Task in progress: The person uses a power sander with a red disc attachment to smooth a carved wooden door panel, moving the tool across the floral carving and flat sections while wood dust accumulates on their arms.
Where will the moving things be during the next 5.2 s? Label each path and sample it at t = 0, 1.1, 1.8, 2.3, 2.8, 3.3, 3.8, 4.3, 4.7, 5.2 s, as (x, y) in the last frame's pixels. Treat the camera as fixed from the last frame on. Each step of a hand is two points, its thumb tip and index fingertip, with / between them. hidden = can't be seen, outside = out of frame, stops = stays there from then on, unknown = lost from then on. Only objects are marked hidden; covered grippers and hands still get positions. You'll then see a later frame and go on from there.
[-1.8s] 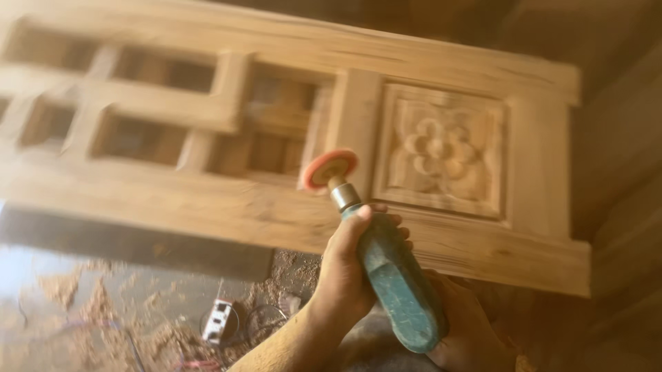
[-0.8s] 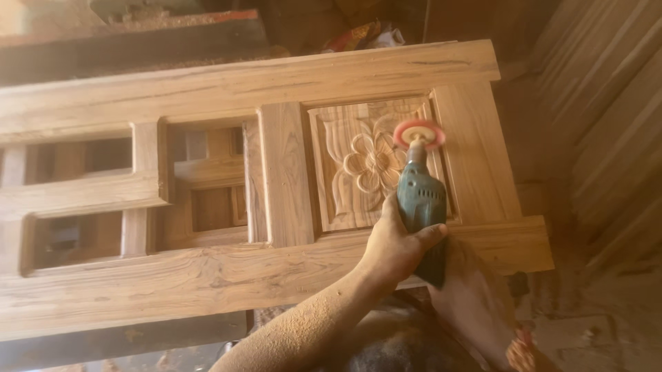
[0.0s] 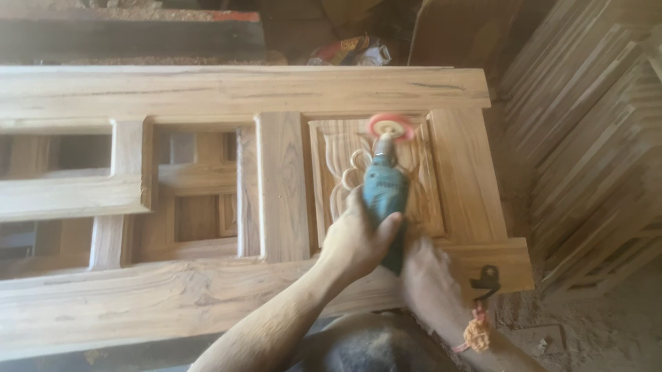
teal power drill with red sanding disc: (386, 192) (397, 192) (391, 197) (413, 201) (395, 251) (394, 248) (387, 230) (373, 235) (378, 242) (384, 250)
left hand: (391, 217)/(351, 191) (399, 207)/(367, 176) (402, 213)/(363, 193) (422, 221)/(383, 197) (412, 278)/(376, 268) (408, 275)/(373, 273) (398, 253)/(366, 251) (382, 267)/(358, 265) (380, 272)/(363, 272) (387, 279)/(372, 280)
right hand: (417, 261)/(410, 239) (393, 264)/(413, 243) (441, 268)/(436, 236) (454, 277)/(455, 250) (441, 325)/(442, 289) (432, 330)/(441, 292) (426, 309)/(431, 273) (415, 319)/(422, 279) (417, 324)/(429, 300) (427, 340)/(430, 291)

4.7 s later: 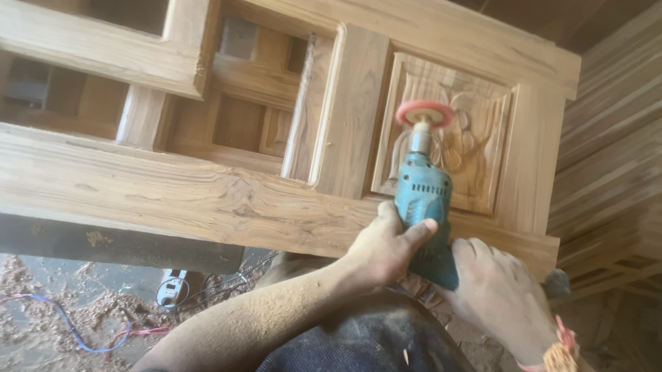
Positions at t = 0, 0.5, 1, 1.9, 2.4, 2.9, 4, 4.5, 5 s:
teal power drill with red sanding disc: (424, 195) (427, 204) (467, 228) (426, 228) (431, 222) (461, 178) (449, 150) stops
left hand: (429, 222)/(398, 221) (432, 230)/(405, 230) (479, 254)/(432, 249) (443, 254)/(419, 251) (454, 248)/(434, 240) (486, 199)/(462, 197) (467, 167)/(458, 164) (454, 176)/(449, 170) (454, 173)/(445, 168)
right hand: (440, 278)/(458, 260) (448, 294)/(461, 252) (482, 312)/(495, 286) (482, 298)/(480, 266) (511, 283)/(492, 240) (552, 213)/(514, 177) (543, 178)/(511, 154) (530, 225)/(508, 172) (524, 221)/(510, 179)

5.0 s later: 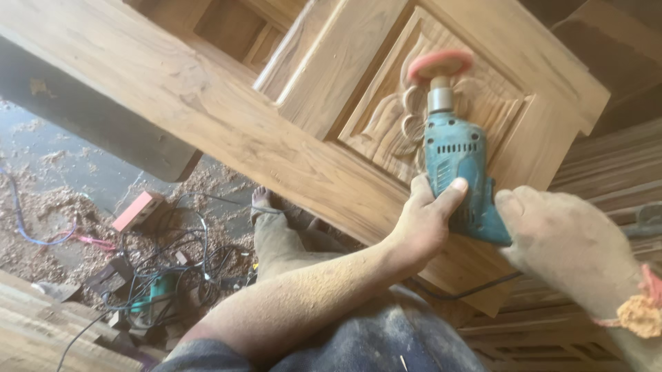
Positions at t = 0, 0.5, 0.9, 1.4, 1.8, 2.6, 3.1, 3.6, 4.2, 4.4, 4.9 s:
teal power drill with red sanding disc: (456, 159) (471, 154) (441, 164) (467, 161) (473, 146) (470, 207) (454, 224) (427, 268) (402, 239) (411, 210) (411, 215)
left hand: (459, 182)/(448, 179) (473, 174)/(459, 177) (440, 185)/(431, 181) (466, 174)/(437, 177) (466, 159)/(438, 160) (476, 216)/(428, 214) (459, 233)/(412, 232) (431, 289)/(415, 289) (397, 251)/(401, 251) (407, 227)/(402, 234) (404, 228)/(400, 237)
right hand: (503, 254)/(508, 207) (504, 251)/(523, 218) (473, 251)/(479, 223) (466, 243)/(484, 222) (448, 226)/(475, 217) (439, 284)/(457, 270) (428, 315)/(443, 295) (406, 366)/(428, 332) (392, 350)/(422, 307) (403, 305)/(428, 280) (402, 328)/(432, 292)

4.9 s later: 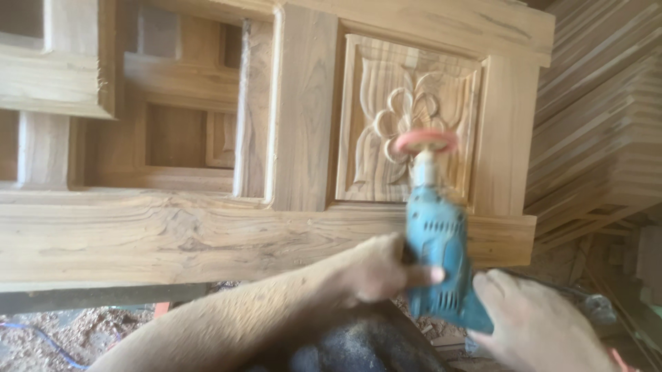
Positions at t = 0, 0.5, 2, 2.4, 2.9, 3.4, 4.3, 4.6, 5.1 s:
teal power drill with red sanding disc: (438, 234) (437, 167) (419, 209) (406, 190) (392, 186) (430, 175) (400, 86) (371, 113) outside
left hand: (444, 277)/(440, 270) (432, 200)/(409, 204) (428, 256)/(393, 243) (407, 249)/(378, 232) (415, 191)/(403, 183) (392, 250)/(350, 184) (378, 97)/(376, 33) (357, 135)/(338, 71) (374, 19)/outside
right hand: (476, 338)/(487, 291) (455, 263)/(470, 229) (416, 274)/(437, 254) (404, 264)/(415, 232) (399, 253)/(418, 213) (452, 248)/(454, 187) (432, 134)/(409, 114) (414, 152)/(391, 138) (406, 35)/(392, 24)

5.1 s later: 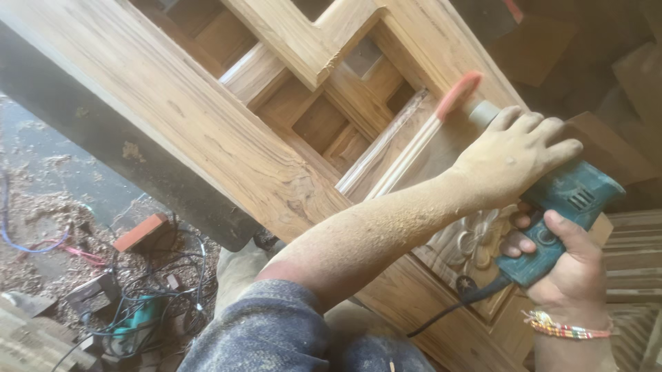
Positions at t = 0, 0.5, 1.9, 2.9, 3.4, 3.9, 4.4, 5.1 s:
teal power drill with red sanding disc: (548, 181) (529, 183) (502, 164) (495, 164) (447, 120) (429, 149) (434, 148) (418, 194)
left hand: (530, 186)/(576, 146) (494, 212)/(558, 151) (476, 172)/(526, 142) (459, 163)/(520, 128) (457, 143)/(433, 134) (431, 177)/(412, 159) (433, 175)/(420, 156) (415, 231)/(394, 207)
right hand: (553, 217)/(539, 199) (534, 227)/(516, 204) (503, 198)/(484, 185) (451, 224)/(452, 209) (409, 175)/(435, 160) (399, 216)/(429, 191) (405, 211)/(430, 198) (392, 261)/(417, 244)

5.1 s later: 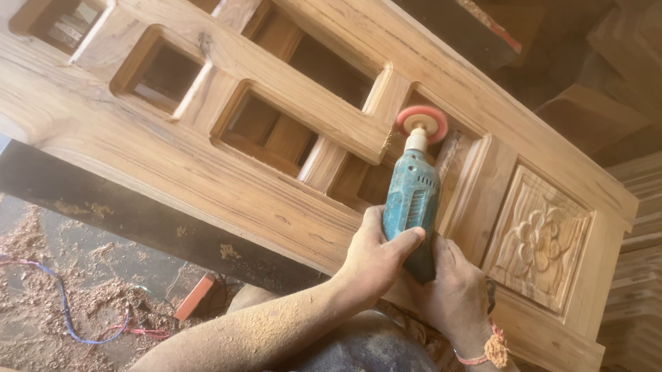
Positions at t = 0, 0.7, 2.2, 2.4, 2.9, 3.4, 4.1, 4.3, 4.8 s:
teal power drill with red sanding disc: (413, 194) (418, 208) (413, 238) (413, 235) (434, 183) (421, 222) (434, 222) (441, 214) (435, 206)
left hand: (418, 230)/(395, 212) (437, 225)/(426, 224) (433, 265)/(413, 250) (433, 257)/(411, 246) (450, 203)/(439, 194) (436, 247)/(418, 236) (451, 245)/(434, 239) (459, 246)/(433, 233) (450, 247)/(414, 214)
right hand: (407, 264)/(425, 241) (411, 275)/(433, 256) (405, 318)/(430, 282) (405, 316)/(432, 275) (446, 257)/(461, 217) (447, 296)/(449, 254) (454, 300)/(460, 261) (454, 289)/(467, 255) (446, 275)/(457, 257)

